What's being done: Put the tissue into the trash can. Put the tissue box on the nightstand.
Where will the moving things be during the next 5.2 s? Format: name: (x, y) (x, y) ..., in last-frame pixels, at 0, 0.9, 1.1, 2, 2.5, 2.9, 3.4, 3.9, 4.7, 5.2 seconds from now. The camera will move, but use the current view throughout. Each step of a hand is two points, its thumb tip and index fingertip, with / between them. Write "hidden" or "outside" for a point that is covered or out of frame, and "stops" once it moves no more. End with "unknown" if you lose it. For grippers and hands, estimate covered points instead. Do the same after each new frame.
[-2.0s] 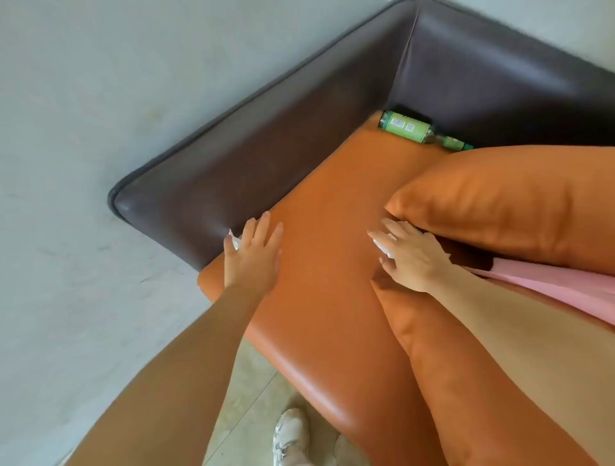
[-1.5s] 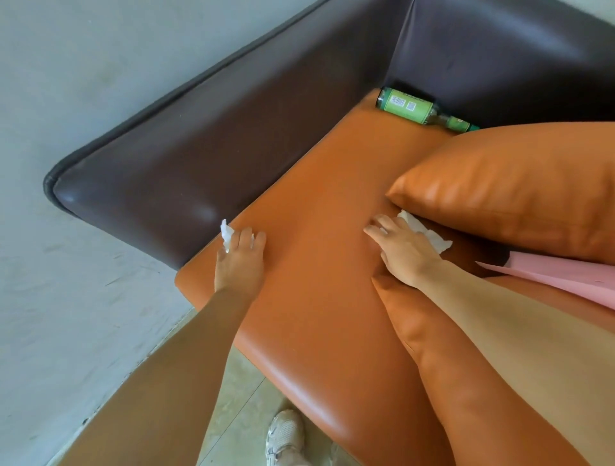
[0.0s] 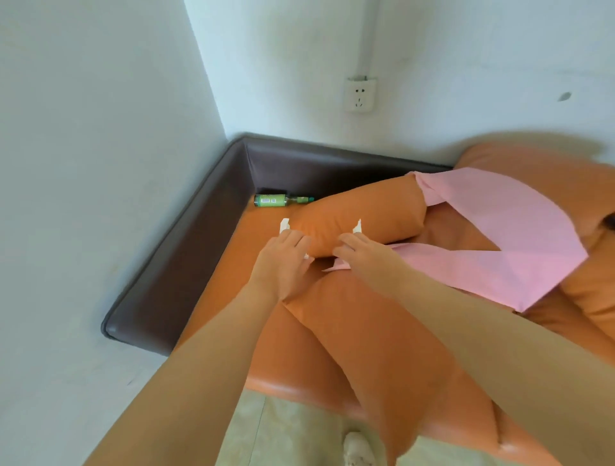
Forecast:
crumpled white tissue: (285, 227) outside outside outside outside outside outside hidden hidden hidden
crumpled white tissue: (357, 228) outside outside outside outside outside outside hidden hidden hidden
left hand: (304, 262)/(304, 250) outside outside outside outside outside outside outside outside outside
right hand: (358, 263)/(338, 253) outside outside outside outside outside outside outside outside outside

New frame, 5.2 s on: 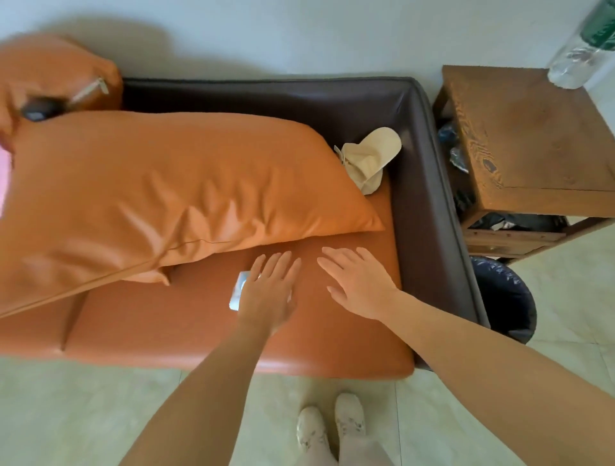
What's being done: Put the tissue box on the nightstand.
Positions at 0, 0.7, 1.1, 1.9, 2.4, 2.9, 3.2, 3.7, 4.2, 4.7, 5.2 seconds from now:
white and blue tissue pack: (239, 290) (239, 290) (263, 299) (307, 298) (451, 208) (577, 135) (552, 107) (496, 85) (479, 76) (472, 78) (482, 67)
left hand: (291, 306)/(293, 264) (251, 325)/(252, 278) (253, 331)/(254, 281) (294, 318)/(295, 265) (436, 230)/(442, 168) (565, 151)/(575, 92) (541, 124)/(537, 80) (496, 89)/(497, 54) (478, 76)/(477, 47) (472, 80)/(468, 52) (475, 79)/(477, 47)
right hand: (330, 287)/(322, 259) (275, 331)/(263, 289) (282, 324)/(266, 294) (331, 318)/(306, 285) (474, 235)/(451, 185) (595, 155)/(583, 110) (578, 124)/(562, 90) (512, 97)/(500, 73) (497, 80)/(484, 64) (486, 82)/(480, 57) (497, 74)/(491, 45)

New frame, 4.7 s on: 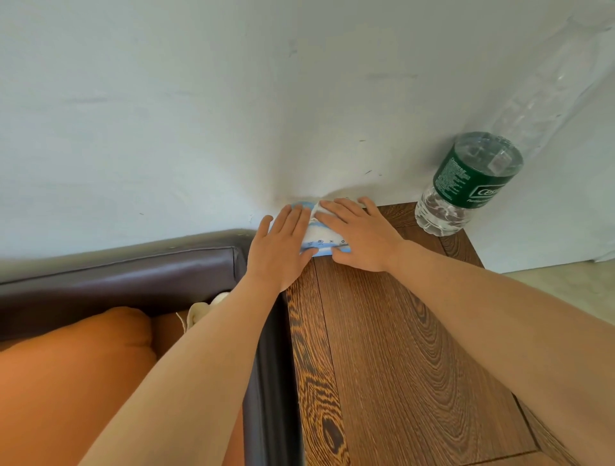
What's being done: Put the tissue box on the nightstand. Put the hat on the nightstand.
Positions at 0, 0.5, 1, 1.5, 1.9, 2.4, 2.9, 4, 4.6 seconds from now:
beige baseball cap: (203, 310) (203, 310) (203, 310) (203, 310) (203, 310) (213, 333) (213, 331) (204, 368) (390, 365)
left hand: (313, 245)/(301, 207) (305, 261)/(298, 217) (276, 354)/(262, 298) outside/(176, 411) (177, 430)/(165, 379) (200, 385)/(185, 349) (200, 391)/(202, 369) (156, 427)/(163, 373) (390, 438)/(399, 372)
right hand: (332, 247)/(319, 210) (331, 258)/(315, 215) (309, 349)/(285, 297) outside/(203, 417) (207, 413)/(182, 376) (213, 371)/(195, 345) (222, 358)/(226, 349) (255, 408)/(193, 358) (481, 406)/(468, 350)

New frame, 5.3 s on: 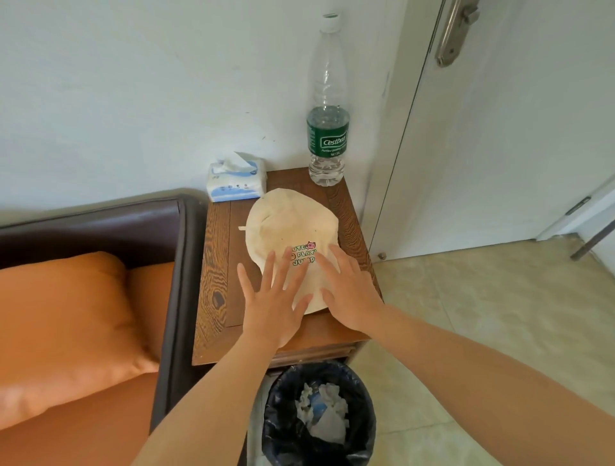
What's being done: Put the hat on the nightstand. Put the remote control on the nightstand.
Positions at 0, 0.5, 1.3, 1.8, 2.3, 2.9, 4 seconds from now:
beige baseball cap: (292, 240) (292, 236) (329, 214) (330, 217) (322, 219) (322, 225) (322, 225)
left hand: (307, 294)/(301, 263) (309, 286)/(296, 246) (341, 254)/(330, 217) (335, 257)/(320, 236) (327, 257)/(312, 237) (312, 277)/(304, 247) (41, 411)/(7, 357)
right hand: (323, 285)/(317, 248) (322, 278)/(315, 258) (345, 238)/(344, 225) (345, 256)/(339, 242) (336, 261)/(328, 243) (333, 273)/(326, 246) (96, 377)/(75, 338)

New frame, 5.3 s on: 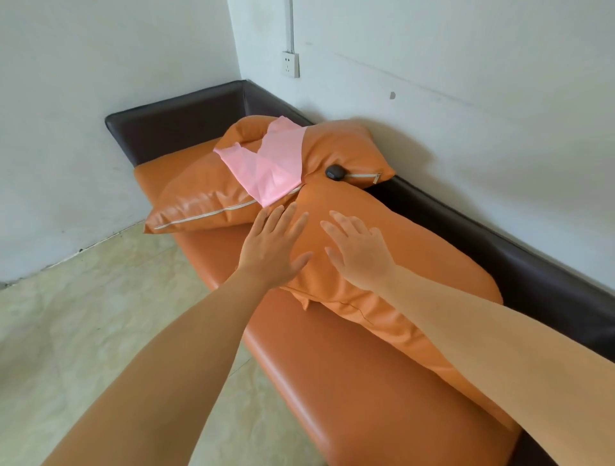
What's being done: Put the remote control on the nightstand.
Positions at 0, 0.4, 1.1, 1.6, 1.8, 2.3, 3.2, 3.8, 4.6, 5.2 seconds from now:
small black remote control: (335, 172) (335, 172) (335, 172) (332, 173) (334, 174) (365, 198) outside outside outside outside
left hand: (312, 251)/(304, 209) (302, 199)/(302, 169) (320, 175)/(318, 165) (321, 178)/(318, 175) (324, 178)/(323, 175) (361, 205)/(375, 183) outside outside outside outside
right hand: (328, 248)/(325, 221) (319, 203)/(318, 183) (329, 175)/(331, 163) (330, 177)/(329, 168) (335, 181)/(331, 170) (363, 212)/(360, 197) outside outside outside outside

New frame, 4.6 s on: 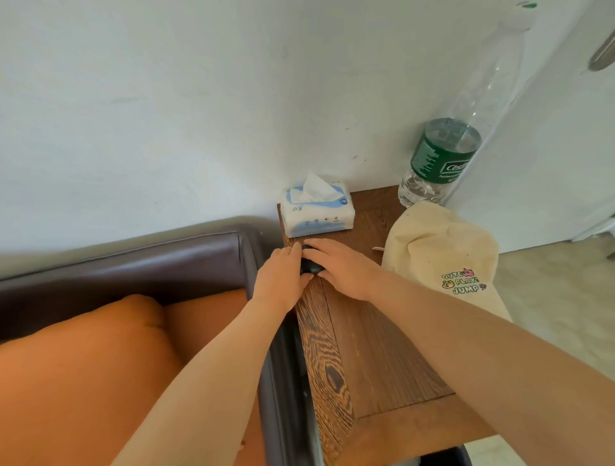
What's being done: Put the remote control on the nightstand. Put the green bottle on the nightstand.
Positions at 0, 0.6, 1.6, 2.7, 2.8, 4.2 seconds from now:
small black remote control: (310, 264) (312, 244) (310, 244) (310, 244) (310, 244) hidden
left hand: (312, 266)/(303, 243) (308, 262)/(302, 243) (302, 277)/(297, 245) outside outside unknown
right hand: (316, 266)/(299, 244) (323, 258)/(310, 238) (332, 271)/(318, 243) outside outside unknown

